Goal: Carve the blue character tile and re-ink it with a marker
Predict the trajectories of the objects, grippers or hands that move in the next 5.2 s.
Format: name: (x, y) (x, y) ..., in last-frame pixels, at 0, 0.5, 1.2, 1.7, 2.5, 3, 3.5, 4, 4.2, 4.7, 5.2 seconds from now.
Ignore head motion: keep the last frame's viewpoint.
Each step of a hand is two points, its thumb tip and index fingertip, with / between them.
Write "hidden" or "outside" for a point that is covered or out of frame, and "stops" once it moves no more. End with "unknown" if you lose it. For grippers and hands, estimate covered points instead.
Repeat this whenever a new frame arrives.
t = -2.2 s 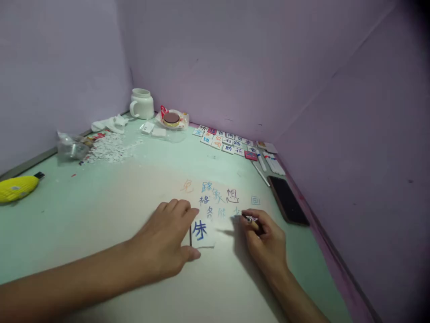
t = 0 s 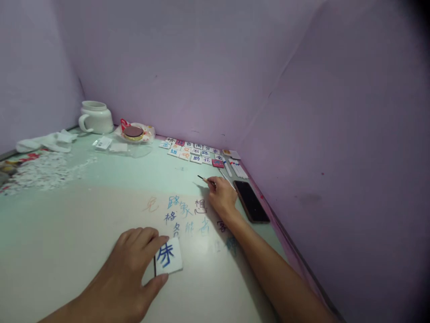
white tile with blue character: (168, 257) (168, 259) (170, 261) (170, 257) (163, 264) stops
wooden-handled carving tool: (211, 184) (212, 186) (205, 259) (192, 281) (195, 280) (193, 282) (191, 280) (189, 278) (190, 281) (189, 279) (193, 282)
left hand: (160, 269)/(169, 243) (160, 274)/(170, 245) (162, 280)/(168, 254) (173, 275)/(168, 244) (153, 277)/(170, 249) (154, 275)/(170, 249) stops
right hand: (209, 181)/(207, 183) (209, 184)/(207, 183) (204, 255)/(196, 246) (202, 279)/(190, 275) (207, 291)/(190, 279) (206, 293)/(187, 280) (202, 289)/(182, 282) (199, 289)/(178, 280) (199, 291)/(181, 281) (199, 293)/(179, 281) (200, 291)/(185, 277)

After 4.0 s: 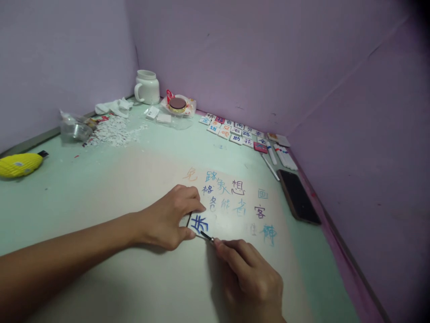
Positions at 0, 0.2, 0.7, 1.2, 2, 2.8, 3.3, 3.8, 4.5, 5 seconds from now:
wooden-handled carving tool: (224, 246) (225, 249) (224, 246) (228, 250) (228, 249) (225, 238) (244, 231) (244, 242) (241, 245) (232, 241)
left hand: (190, 230)/(204, 216) (191, 232)/(204, 216) (191, 231)/(204, 217) (189, 232)/(204, 216) (194, 233)/(205, 216) (190, 235)/(205, 219) (190, 224)/(210, 206) (194, 234)/(216, 211) (198, 233)/(212, 216) (196, 233)/(209, 213)
right hand: (232, 258)/(213, 243) (232, 260)/(217, 246) (233, 262)/(215, 245) (234, 261)/(221, 244) (237, 258)/(222, 243) (235, 243)/(218, 235) (241, 229)/(233, 224) (238, 236)/(229, 234) (232, 236)/(223, 238) (236, 239)/(224, 239)

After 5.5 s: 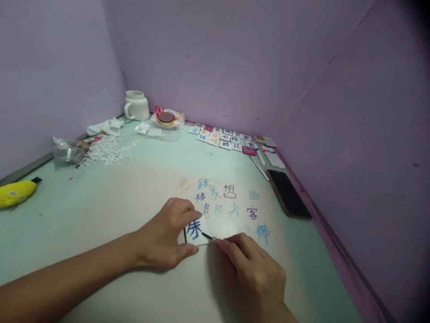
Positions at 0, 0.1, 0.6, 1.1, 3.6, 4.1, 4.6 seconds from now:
wooden-handled carving tool: (223, 244) (223, 243) (219, 243) (216, 242) (160, 63) (205, 105) (237, 234)
right hand: (228, 242)/(217, 244) (228, 242)/(217, 244) (223, 241)/(215, 243) (219, 238)/(211, 242) (152, 62)/(159, 70) (191, 112)/(191, 120) (228, 231)/(221, 230)

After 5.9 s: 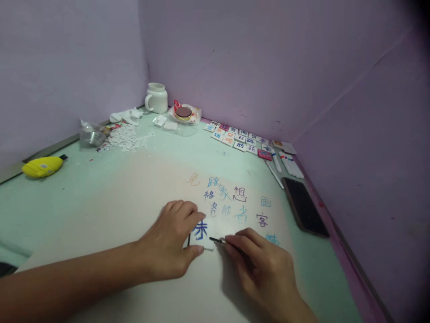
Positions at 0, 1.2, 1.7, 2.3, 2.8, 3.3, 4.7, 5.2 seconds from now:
wooden-handled carving tool: (240, 250) (248, 178) (253, 170) (253, 170) (253, 170) (253, 170) (251, 172) (247, 243)
silver craft knife: (275, 176) hidden hidden (287, 223) (269, 260) (273, 229) hidden (267, 163)
right hand: (233, 246)/(224, 243) (253, 171)/(256, 167) (263, 161)/(268, 158) (268, 189)/(257, 186) (241, 241)/(237, 251) (246, 213)/(243, 208) (244, 170)/(244, 166) (243, 238)/(233, 232)

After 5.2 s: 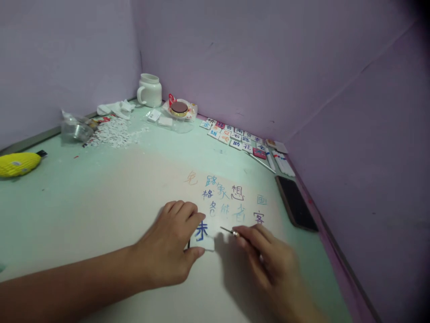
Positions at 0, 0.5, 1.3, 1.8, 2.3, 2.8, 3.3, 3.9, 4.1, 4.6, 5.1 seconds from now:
white tile with blue character: (202, 235) (203, 236) (207, 224) (206, 225) (207, 227) (207, 228) (207, 225) (207, 232) (207, 232) (209, 233) (205, 228)
wooden-handled carving tool: (249, 243) (242, 254) (244, 234) (243, 242) (241, 242) (239, 241) (240, 232) (244, 233) (241, 236) (256, 221) (240, 236)
left hand: (197, 244)/(205, 227) (198, 245)/(207, 223) (202, 233)/(210, 215) (204, 236)/(210, 214) (202, 238)/(211, 216) (203, 237)/(212, 217) (203, 236)/(212, 217) (197, 243)/(214, 221) (196, 242)/(214, 223) (197, 242)/(215, 223) (200, 244)/(210, 221)
right hand: (244, 237)/(234, 231) (235, 250)/(226, 244) (236, 229)/(230, 227) (234, 238)/(227, 235) (234, 235)/(226, 237) (232, 231)/(224, 236) (228, 227)/(223, 232) (234, 232)/(228, 231) (233, 233)/(227, 231) (251, 222)/(244, 221) (243, 239)/(231, 236)

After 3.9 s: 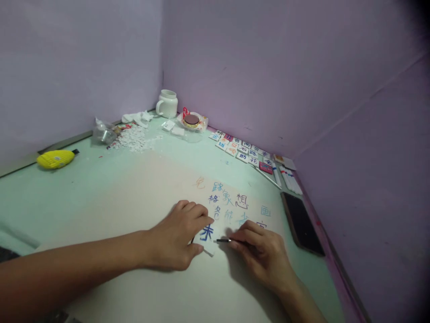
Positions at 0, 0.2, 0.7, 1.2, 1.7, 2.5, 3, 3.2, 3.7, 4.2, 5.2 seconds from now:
wooden-handled carving tool: (242, 243) (239, 245) (255, 232) (237, 246) (228, 248) (222, 249) (239, 250) (246, 247) (248, 227) (253, 230) (258, 248)
right hand: (232, 241)/(227, 240) (232, 243)/(226, 240) (250, 233)/(243, 231) (241, 249)/(229, 245) (241, 259)/(222, 246) (235, 268)/(215, 242) (238, 250)/(229, 240) (243, 246)/(237, 240) (247, 219)/(241, 203) (241, 229)/(232, 229) (227, 237)/(228, 235)

